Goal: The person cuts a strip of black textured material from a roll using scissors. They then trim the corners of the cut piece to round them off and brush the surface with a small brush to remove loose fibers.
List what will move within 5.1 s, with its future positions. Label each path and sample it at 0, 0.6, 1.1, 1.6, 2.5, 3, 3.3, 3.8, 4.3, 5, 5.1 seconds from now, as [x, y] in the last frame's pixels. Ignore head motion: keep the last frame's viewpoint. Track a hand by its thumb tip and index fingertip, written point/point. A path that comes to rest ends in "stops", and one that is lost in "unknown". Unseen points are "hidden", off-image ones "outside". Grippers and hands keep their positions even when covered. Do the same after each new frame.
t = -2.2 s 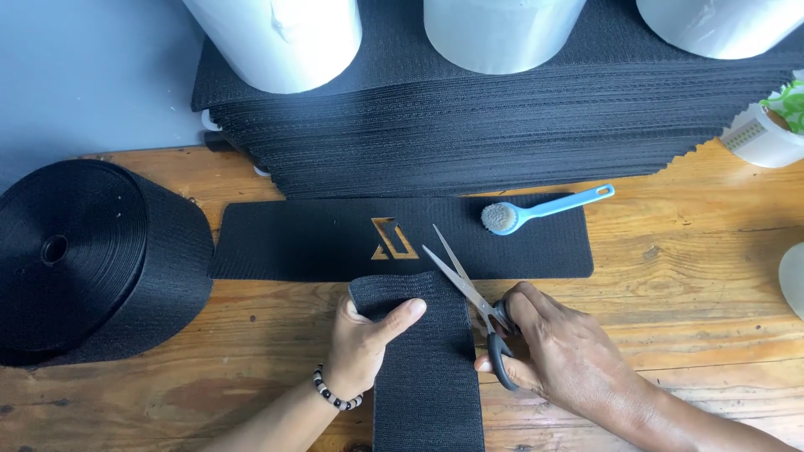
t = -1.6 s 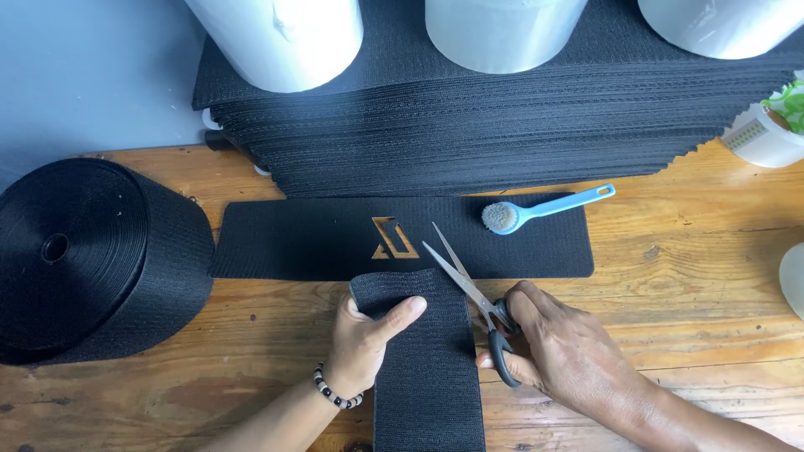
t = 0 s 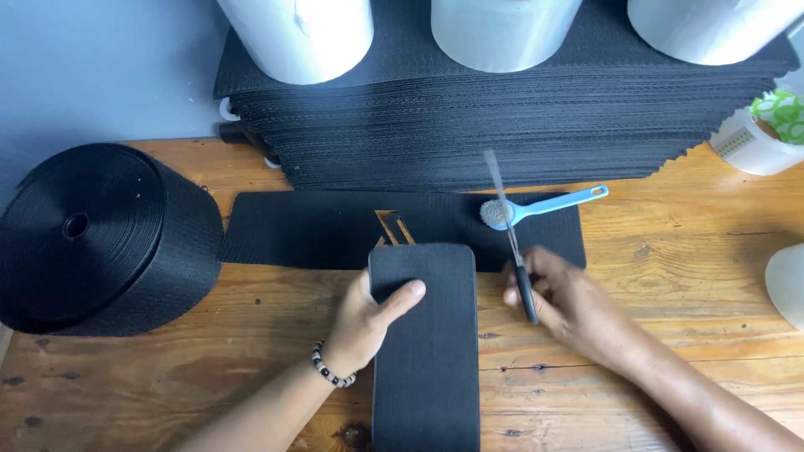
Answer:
black-handled scissors: [516, 255] outside outside [612, 393] [606, 325] [632, 295] [682, 257] [576, 249] [526, 256] [709, 230] [703, 232]
plain black textured strip: [425, 364] [520, 323] [431, 325] [321, 435] outside [512, 422] [491, 369] [479, 373] [458, 365] [312, 380] [314, 375]
left hand: [420, 284]/[419, 273] outside/[505, 388] [125, 442]/[111, 325] outside outside [490, 339]/[477, 337] [448, 256]/[440, 266] [459, 301]/[436, 324] [443, 292]/[432, 311] [175, 259]/[158, 192] [181, 237]/[144, 179]
right hand: [505, 298]/[514, 286] [589, 251]/[631, 241] [664, 202]/[719, 183] [554, 409]/[550, 371] [531, 306]/[546, 312] [546, 276]/[544, 288] [548, 254]/[536, 257] [504, 298]/[520, 280] [510, 299]/[519, 292] [711, 246]/[719, 218] [717, 248]/[721, 218]

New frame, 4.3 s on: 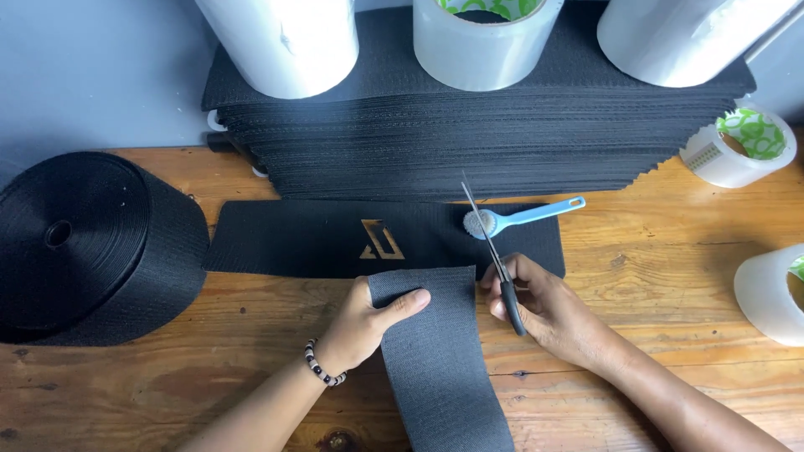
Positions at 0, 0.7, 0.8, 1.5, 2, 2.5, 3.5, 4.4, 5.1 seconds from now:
black-handled scissors: [498, 264] [690, 252] [686, 254] [740, 303] stops
plain black textured strip: [440, 370] [291, 384] [293, 379] [370, 398] [418, 433] [439, 428] [444, 336] [451, 292] [517, 389]
black strip with cut-out logo: [384, 237] [384, 237] [384, 237] [384, 237] [384, 237] [384, 237] [424, 296] [448, 351] [441, 317]
small light blue brush: [519, 217] [519, 217] [519, 217] [525, 227] [595, 195] [605, 207] stops
left hand: [425, 299]/[415, 318] [158, 268]/[143, 203] [164, 247]/[129, 192] [379, 223]/[379, 196] [482, 267]/[493, 249] [526, 284]/[527, 274] [388, 345]/[381, 332] [328, 378]/[323, 294] [366, 365]/[369, 300]
right hand: [490, 306]/[500, 299] [682, 254]/[690, 227] [688, 255]/[691, 227] [571, 235]/[588, 200] [592, 213]/[601, 208] [600, 252]/[597, 190] [591, 263]/[599, 292] [599, 235]/[584, 227] [666, 271]/[667, 279]

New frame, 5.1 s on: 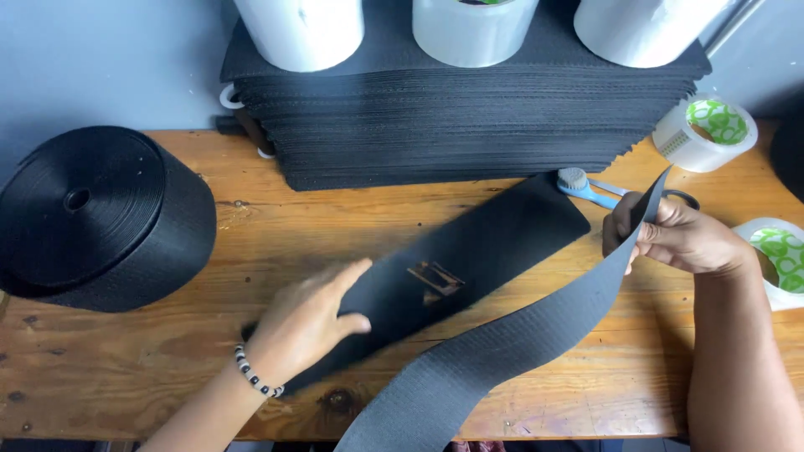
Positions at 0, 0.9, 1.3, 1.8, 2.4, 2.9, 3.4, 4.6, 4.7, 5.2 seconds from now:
plain black textured strip: [502, 345] [450, 292] [444, 275] [433, 269] [435, 274] [473, 220] [472, 223] [466, 216] stops
black strip with cut-out logo: [433, 281] [407, 263] [407, 263] [432, 305] [433, 233] [473, 187] [469, 195] [460, 189] [462, 192] [461, 197]
left hand: [363, 323]/[367, 265] [341, 366]/[356, 316] [305, 303]/[307, 281] [302, 286]/[303, 252] [310, 302]/[294, 284] [306, 222]/[301, 212] [294, 225]/[279, 217] [276, 213]/[270, 212] [275, 214]/[270, 209] [270, 213]/[263, 217]
right hand: [635, 233]/[636, 241] [589, 221]/[570, 215] [593, 237]/[602, 239] [587, 233]/[597, 227] [576, 236]/[597, 227] [619, 235]/[628, 239] [626, 239]/[636, 237] [628, 224]/[627, 223] [628, 224]/[628, 221] [623, 229]/[623, 225]

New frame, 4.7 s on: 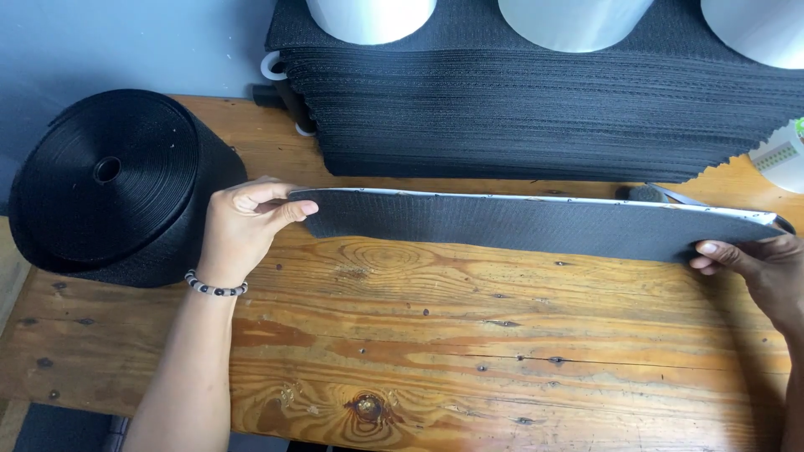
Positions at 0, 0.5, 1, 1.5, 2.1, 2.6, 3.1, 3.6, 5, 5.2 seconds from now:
plain black textured strip: [521, 226] [519, 230] [512, 228] [513, 226] [513, 233] [522, 227] [528, 230] [530, 230] [465, 270] [462, 270]
black strip with cut-out logo: [521, 197] [520, 202] [515, 204] [521, 201] [519, 212] [527, 208] [530, 217] [533, 213] [464, 270] [461, 271]
left hand: [314, 206]/[308, 200] [308, 203]/[300, 208] [302, 205]/[292, 210] [293, 205]/[283, 205] [297, 210]/[292, 206] [305, 210]/[303, 210] [313, 216]/[309, 217] [318, 217]/[311, 220] [276, 289]/[256, 238] [277, 289]/[255, 236]
right hand: [704, 245]/[703, 242] [698, 251]/[698, 246] [700, 249]/[693, 255] [706, 247]/[699, 252] [719, 243]/[708, 240] [729, 241]/[716, 240] [733, 238]/[721, 232] [735, 237]/[723, 230] [663, 268]/[679, 208] [663, 265]/[672, 213]

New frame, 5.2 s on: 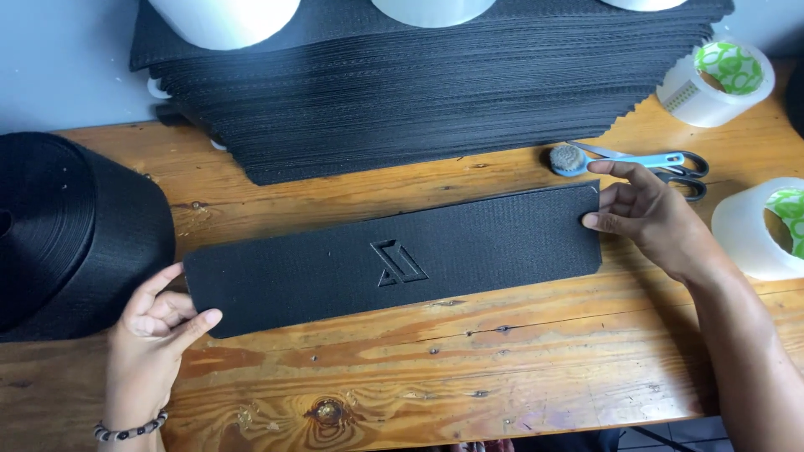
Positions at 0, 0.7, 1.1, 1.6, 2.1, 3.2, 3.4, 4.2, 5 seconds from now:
plain black textured strip: [400, 261] [428, 245] [460, 227] [460, 234] [459, 234] hidden hidden hidden hidden
black strip with cut-out logo: [398, 262] [428, 246] [460, 228] [459, 236] [459, 235] [462, 242] stops
left hand: [215, 316]/[183, 265] [247, 300]/[212, 237] [273, 252]/[267, 219] [266, 262]/[258, 249] [269, 263]/[258, 244] [259, 252]/[256, 246] [260, 254]/[256, 246] [259, 256]/[257, 252] [261, 255]/[257, 258]
right hand: [589, 222]/[590, 171] [618, 207]/[616, 178] [647, 198]/[643, 189] [645, 201]/[648, 196] stops

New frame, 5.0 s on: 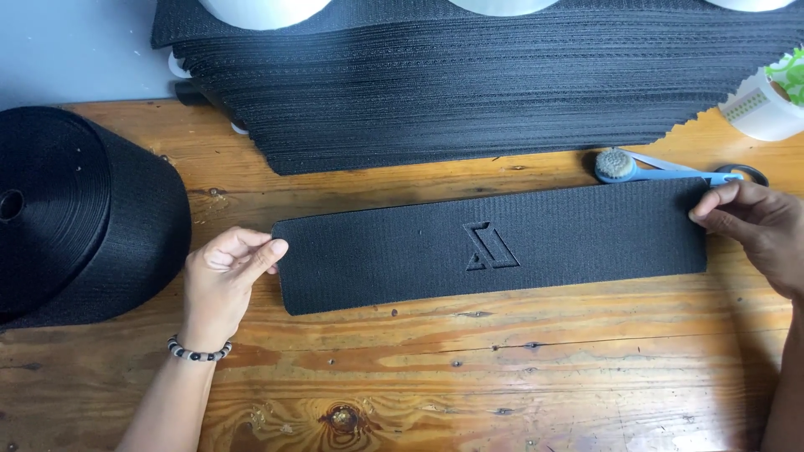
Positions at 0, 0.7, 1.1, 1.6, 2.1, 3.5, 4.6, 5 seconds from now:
black strip with cut-out logo: [491, 246] [491, 246] [491, 245] [440, 266] [411, 280] [377, 320] stops
left hand: [281, 246]/[276, 248] [279, 244]/[278, 249] [280, 244]/[279, 247] [232, 269]/[228, 269] [205, 279]/[200, 278] [521, 225]/[512, 232] [506, 245]/[447, 237] [505, 241]/[448, 240]
right hand: [697, 214]/[699, 212] [698, 214]/[699, 212] [697, 215]/[703, 212] [647, 225]/[675, 209] [611, 241]/[639, 219] [525, 259]/[533, 215] [535, 272]/[533, 279] [573, 235]/[566, 246]

